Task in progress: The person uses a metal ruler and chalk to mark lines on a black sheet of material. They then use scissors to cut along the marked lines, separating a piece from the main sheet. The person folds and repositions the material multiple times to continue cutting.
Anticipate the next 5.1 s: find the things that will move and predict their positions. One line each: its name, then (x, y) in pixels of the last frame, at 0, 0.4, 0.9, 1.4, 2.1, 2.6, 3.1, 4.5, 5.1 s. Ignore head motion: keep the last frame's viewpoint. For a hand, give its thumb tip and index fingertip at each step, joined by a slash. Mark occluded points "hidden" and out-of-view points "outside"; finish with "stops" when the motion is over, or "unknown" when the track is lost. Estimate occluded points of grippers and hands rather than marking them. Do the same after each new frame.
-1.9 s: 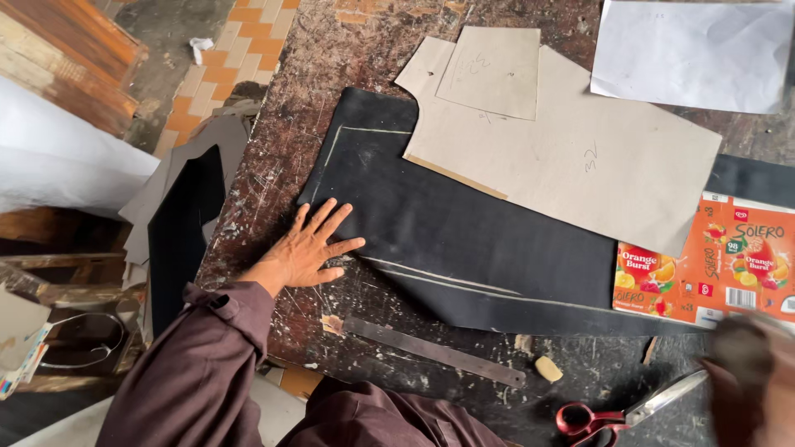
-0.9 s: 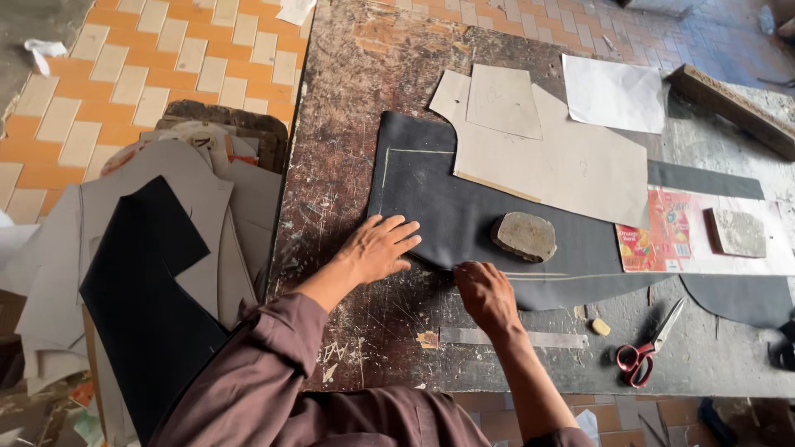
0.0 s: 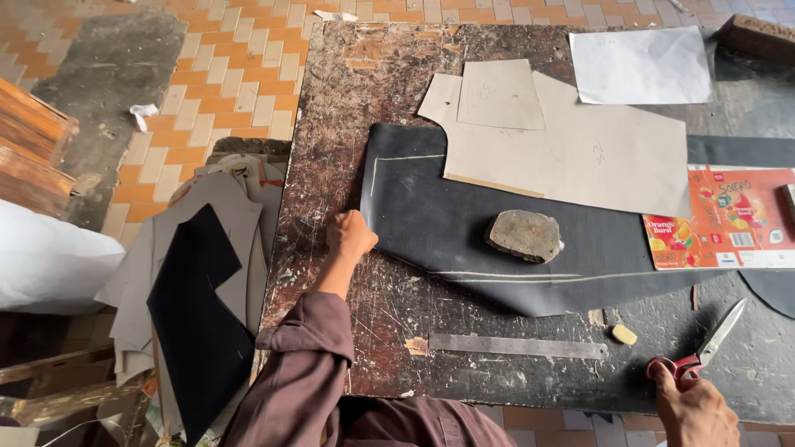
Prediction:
left hand: (363, 239)/(359, 235) (374, 238)/(356, 234) (373, 237)/(350, 219) (441, 265)/(446, 259) (420, 268)/(427, 263) (356, 261)/(365, 243) (407, 245)/(407, 232) (427, 282)/(440, 244) (378, 241)/(372, 220)
right hand: (653, 362)/(679, 381) (653, 366)/(676, 384) (475, 301)/(481, 277) (462, 287)/(464, 273) (465, 289)/(459, 275) (481, 310)/(463, 278) (479, 316)/(466, 285) (478, 295)/(465, 279) (486, 305)/(468, 275)

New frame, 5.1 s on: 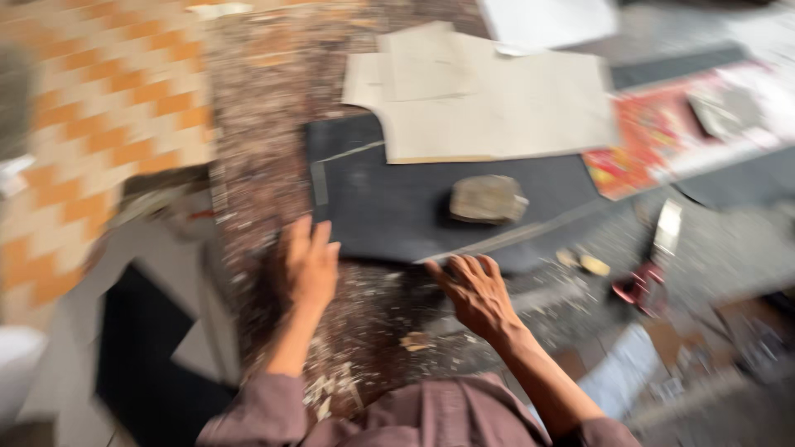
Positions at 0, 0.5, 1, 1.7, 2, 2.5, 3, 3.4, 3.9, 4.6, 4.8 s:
black sheet with chalk lines: (425, 206) (426, 207) (425, 207) (416, 205) (411, 202) stops
red-handled scissors: (655, 266) (657, 271) (564, 301) (332, 297) (328, 285) (330, 290) (327, 286) (325, 274) (320, 245) (313, 218) (312, 220)
left hand: (338, 247)/(326, 227) (337, 239)/(313, 233) (335, 241)/(301, 228) (328, 246)/(309, 241) (327, 245)/(311, 241) (329, 245)/(312, 241) (326, 230)/(311, 219) (326, 233)/(316, 229) stops
right hand: (465, 281)/(440, 257) (622, 286)/(654, 299) (549, 314)/(541, 326) (339, 315)/(343, 345) (336, 303)/(335, 332) (327, 312)/(340, 334) (325, 307)/(338, 332) (321, 297)/(336, 322) (323, 266)/(335, 296) (318, 230)/(331, 264) (313, 237)/(330, 265)

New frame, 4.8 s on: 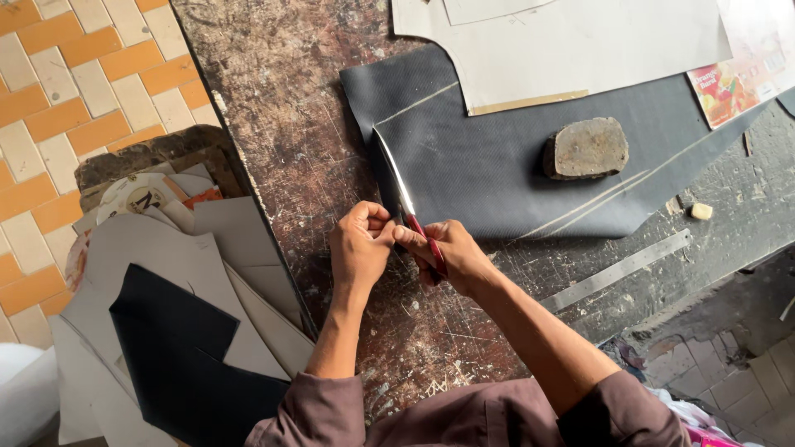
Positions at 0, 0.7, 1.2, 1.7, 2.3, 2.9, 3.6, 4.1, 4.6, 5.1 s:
red-handled scissors: (409, 211) (398, 178) (385, 145) (557, 224) (648, 259) stops
left hand: (395, 218)/(387, 217) (395, 219)/(388, 219) (401, 232)/(394, 228) (382, 318)/(376, 305) (414, 226)/(396, 221) (416, 224)/(403, 234) (422, 211)/(413, 218) (424, 220)/(400, 205) (529, 267)/(521, 216) (525, 244)/(518, 215)
right hand: (402, 228)/(423, 257) (386, 191)/(408, 219) (368, 159)/(397, 182) (539, 252)/(544, 267) (626, 270)/(614, 269) (626, 268)/(617, 276) (626, 270)/(618, 280) (627, 269)/(618, 275) (629, 268)/(619, 281) (635, 277)/(621, 281)

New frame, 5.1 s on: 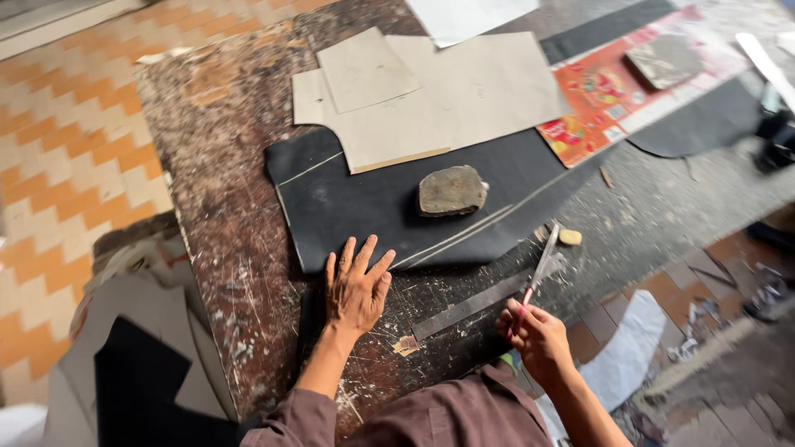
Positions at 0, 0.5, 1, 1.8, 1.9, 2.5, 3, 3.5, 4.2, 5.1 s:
black sheet with chalk lines: (391, 205) (392, 203) (392, 203) (405, 195) (408, 195) (402, 199) (402, 203) (403, 200) (351, 226) (349, 234)
red-handled scissors: (532, 286) (639, 272) (699, 194) (658, 128) (656, 128) (645, 127) (632, 135) (607, 149) (593, 155) (594, 154)
left hand: (389, 273)/(390, 251) (493, 256)/(487, 247) (574, 211)/(571, 201) (606, 153)/(602, 143) (606, 153)/(604, 144) (601, 154)/(603, 160) (604, 157)/(604, 155) (611, 157)/(609, 149) (478, 225)/(446, 240) (450, 239)/(414, 256)
right hand: (517, 304)/(508, 309) (650, 282)/(658, 305) (728, 181)/(740, 217) (686, 119)/(696, 120) (682, 119)/(691, 119) (672, 129)/(678, 118) (656, 134)/(662, 126) (632, 145)/(638, 138) (611, 152)/(620, 147) (618, 151)/(623, 149)

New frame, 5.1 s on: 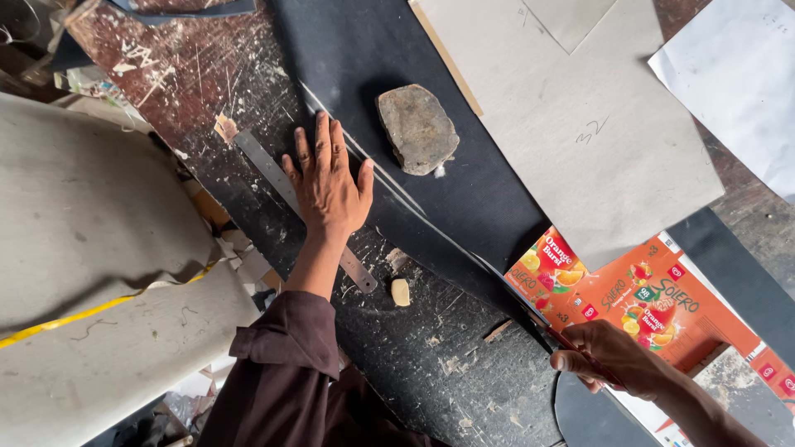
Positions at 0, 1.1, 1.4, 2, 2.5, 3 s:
red-handled scissors: (549, 332) (504, 285) (498, 282) (466, 258) (442, 234) (420, 216)
left hand: (368, 161)/(331, 119) (363, 158)/(330, 117) (361, 158)/(328, 117) (354, 161)/(327, 116) (351, 163)/(324, 114) (351, 170)/(320, 116)
right hand: (555, 356)/(571, 371) (513, 313)/(538, 330) (498, 310)/(534, 318) (467, 285)/(507, 296) (439, 260)/(474, 276) (413, 234)/(445, 258)

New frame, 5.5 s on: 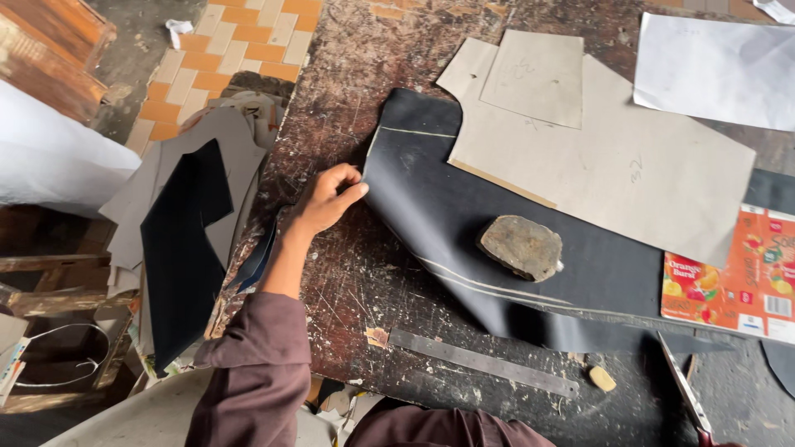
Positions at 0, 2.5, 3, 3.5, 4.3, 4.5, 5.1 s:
left hand: (369, 187)/(358, 186) (314, 287)/(311, 286) (313, 286)/(310, 287) (326, 262)/(311, 232) (343, 249)/(357, 228) stops

